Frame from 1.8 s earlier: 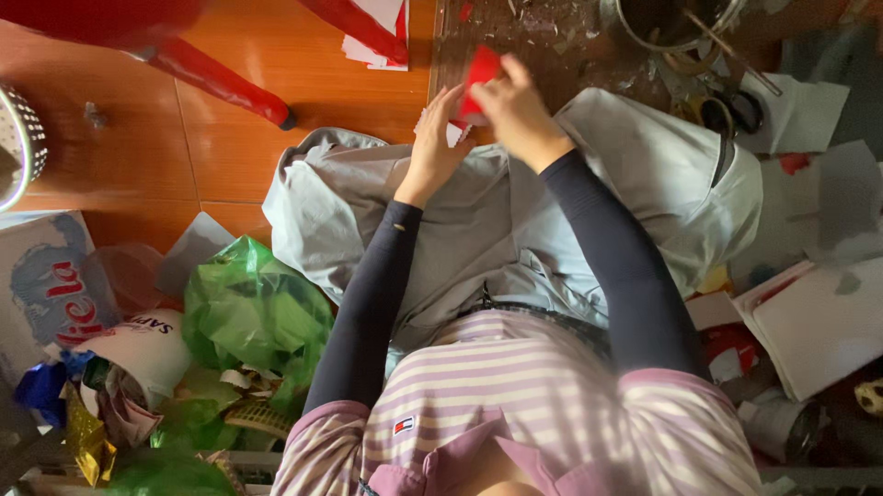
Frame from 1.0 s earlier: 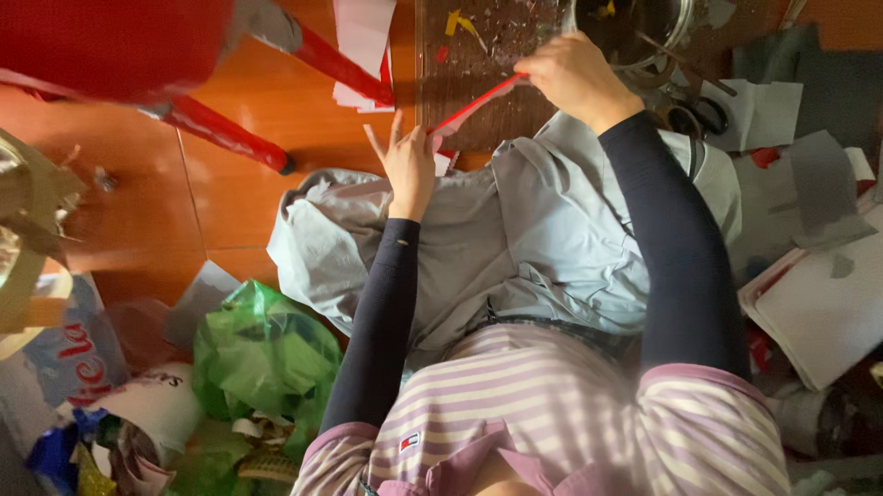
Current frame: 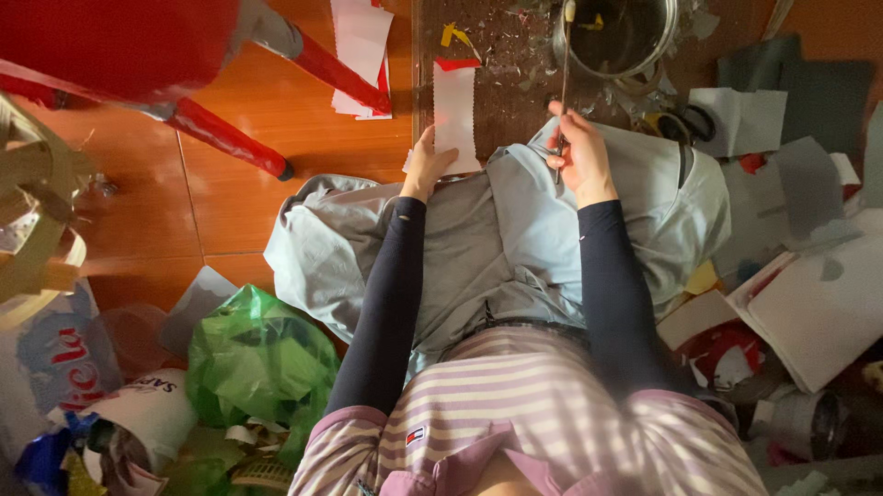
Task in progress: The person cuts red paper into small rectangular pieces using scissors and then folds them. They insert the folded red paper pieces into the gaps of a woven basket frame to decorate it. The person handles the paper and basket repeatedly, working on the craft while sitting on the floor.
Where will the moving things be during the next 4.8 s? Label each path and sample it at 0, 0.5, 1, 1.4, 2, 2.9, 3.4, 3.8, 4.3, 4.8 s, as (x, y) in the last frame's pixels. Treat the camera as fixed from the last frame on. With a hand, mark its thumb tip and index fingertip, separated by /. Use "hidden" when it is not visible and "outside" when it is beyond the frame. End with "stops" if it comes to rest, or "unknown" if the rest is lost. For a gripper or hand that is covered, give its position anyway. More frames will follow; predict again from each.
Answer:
red and white serrated paper strip: (455, 116) (452, 117) (454, 104) (459, 117) (453, 111) (458, 103) (447, 119) (434, 168) (239, 271) outside
wooden glue stick: (564, 85) (480, 125) (470, 88) (463, 200) (499, 187) (483, 84) (561, 40) (555, 127) stops
left hand: (455, 150)/(447, 126) (455, 150)/(442, 122) (450, 154)/(451, 143) (442, 150)/(451, 146) (435, 147)/(457, 145) (443, 146)/(459, 144) (431, 148)/(454, 144) (420, 168)/(436, 171) (251, 254)/(231, 259) outside
right hand: (565, 118)/(555, 108) (511, 154)/(497, 132) (501, 140)/(487, 107) (497, 239)/(486, 214) (521, 226)/(514, 205) (494, 118)/(488, 94) (573, 108)/(572, 87) (464, 180)/(452, 171) (358, 143)/(331, 137) outside

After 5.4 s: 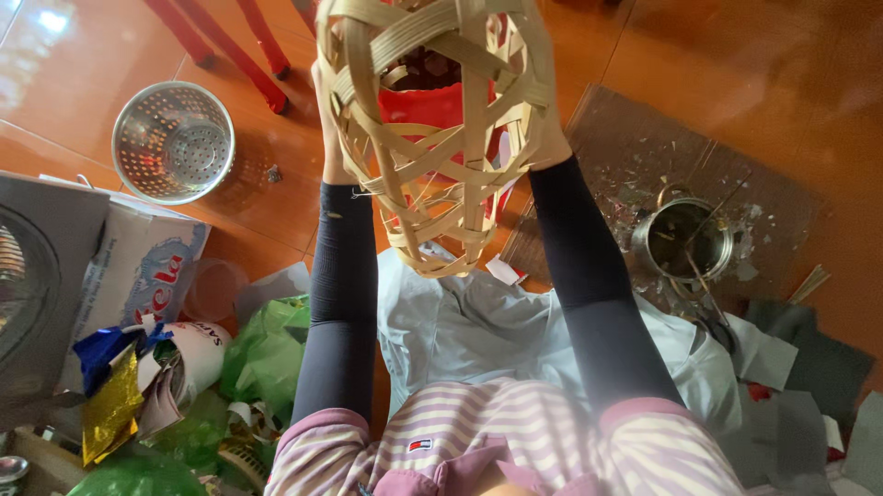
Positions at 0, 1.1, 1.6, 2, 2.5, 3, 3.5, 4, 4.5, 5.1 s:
left hand: (360, 79)/(336, 47) (378, 105)/(374, 98) (363, 62)/(366, 66) unknown
right hand: (506, 47)/(495, 38) (530, 99)/(525, 83) (532, 84)/(526, 67) (529, 61)/(525, 44) (503, 112)/(499, 90) (539, 94)/(540, 74) (465, 164)/(468, 142) (529, 180)/(525, 162) (707, 372)/(699, 361) outside

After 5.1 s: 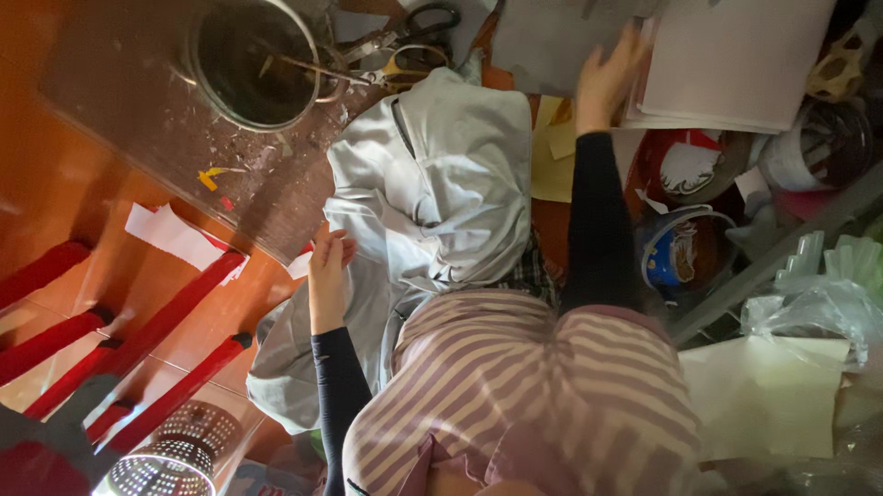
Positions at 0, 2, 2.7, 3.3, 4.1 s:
white-backed red paper strip: hidden hidden (298, 345) (260, 379) (178, 431)
long red paper strip: hidden hidden (328, 205) (257, 293) (239, 222)
white folder of paper sheets: (731, 62) hidden (545, 114) stops
left hand: (335, 242)/(344, 234) (317, 248)/(327, 242) (287, 326)/(306, 298) (235, 379)/(222, 353) (166, 437)/(170, 407)

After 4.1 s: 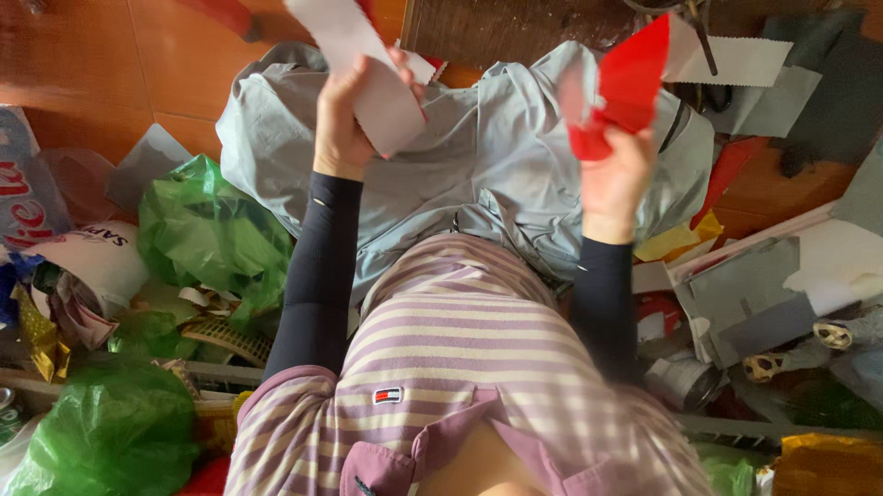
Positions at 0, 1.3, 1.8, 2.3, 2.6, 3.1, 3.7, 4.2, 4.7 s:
gold-handled scissors: hidden (694, 82) (722, 120) (785, 115) (800, 123) (563, 170) (558, 173) (547, 174) (553, 161)
white-backed red paper strip: (362, 72) (511, 65) (514, 79) (511, 74) (492, 62) (470, 88) (468, 103) (471, 119) (474, 117)
long red paper strip: (635, 76) (842, 212) stops
left hand: (359, 62)/(384, 46) (522, 42)/(527, 40) (526, 57)/(530, 53) (511, 62)/(529, 51) (492, 68)/(499, 68) (462, 104)/(451, 22) (461, 122)/(459, 40) (449, 134)/(482, 60) (455, 133)/(481, 62)
right hand: (616, 130)/(628, 99) (725, 112)/(738, 108) (747, 136)/(762, 125) (797, 112)/(809, 111) (777, 154)/(782, 125) (600, 222)/(532, 161) (609, 209)/(530, 178) (594, 194)/(519, 183) (561, 193)/(526, 157)

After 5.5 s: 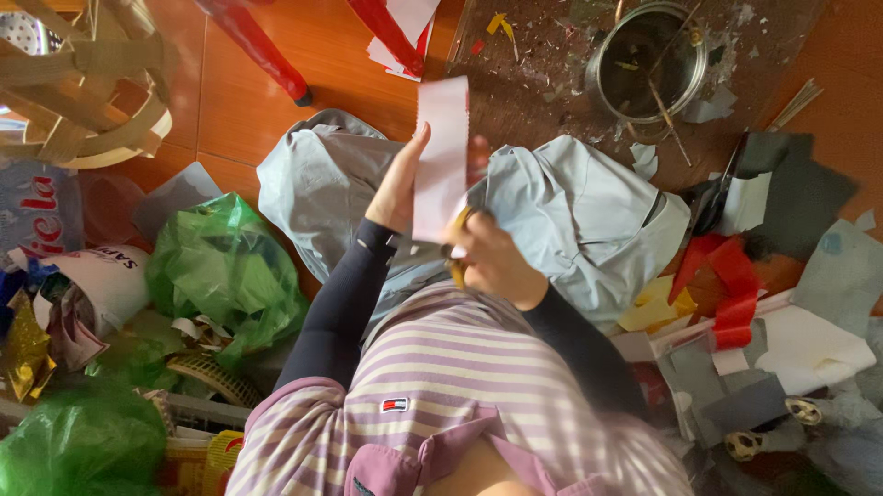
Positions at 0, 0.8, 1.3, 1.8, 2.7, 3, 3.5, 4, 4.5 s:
gold-handled scissors: (453, 248) (506, 225) (497, 227) (638, 207) (717, 193) stops
white-backed red paper strip: (441, 158) (423, 198) (432, 191) (442, 183) (494, 219) (523, 111) (505, 78) stops
left hand: (424, 127)/(474, 137) (431, 155)/(459, 156) (449, 180)/(453, 202) (455, 175)/(470, 171) (511, 190)/(517, 193) (472, 142)/(479, 138) (463, 132)/(457, 131) (483, 162)/(471, 158) (509, 164)/(513, 150)
right hand: (460, 255)/(453, 244) (520, 254)/(485, 225) (513, 240)/(478, 234) (635, 202)/(634, 197) (547, 151)/(515, 129) (615, 81)/(628, 44) (652, 156)/(664, 125) (522, 156)/(536, 148) (599, 316)/(598, 308)

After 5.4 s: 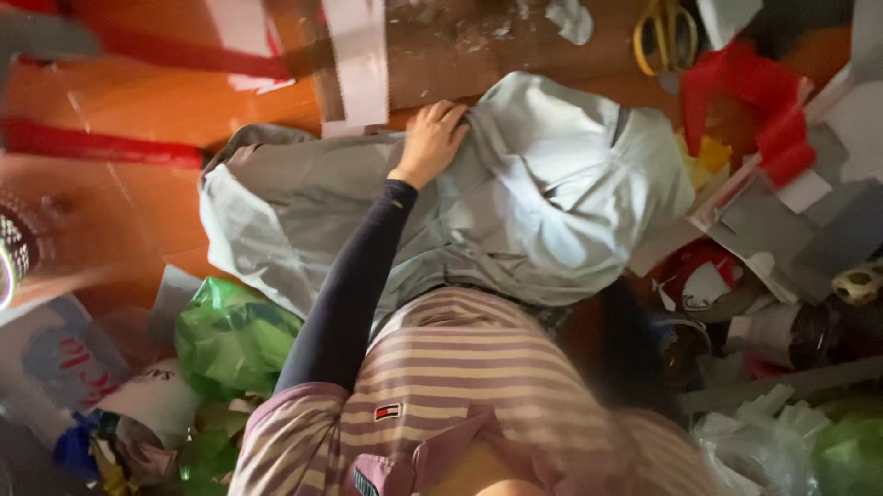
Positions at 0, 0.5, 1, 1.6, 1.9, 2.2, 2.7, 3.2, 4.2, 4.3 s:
wooden glue stick: outside outside outside outside (439, 3) (351, 2) (381, 97) (392, 159) outside outside
white-backed red paper strip: (359, 62) (359, 62) (343, 31) (345, 10) (345, 44) (331, 26) (352, 52) (353, 61) (360, 48) (353, 47)
left hand: (465, 127)/(461, 109) (441, 125)/(431, 118) (374, 93)/(340, 79) (356, 93)/(342, 76) (364, 91)/(364, 80) (365, 88)/(364, 73) (363, 89)/(374, 85) (365, 92)/(381, 84) (374, 95)/(383, 80) (366, 96)/(372, 74)
right hand: (687, 171)/(685, 156) (462, 93)/(465, 92) outside (491, 29)/(482, 28) (456, 43)/(446, 35) (402, 42)/(379, 20) (420, 139)/(402, 119) (421, 191)/(411, 169) outside outside

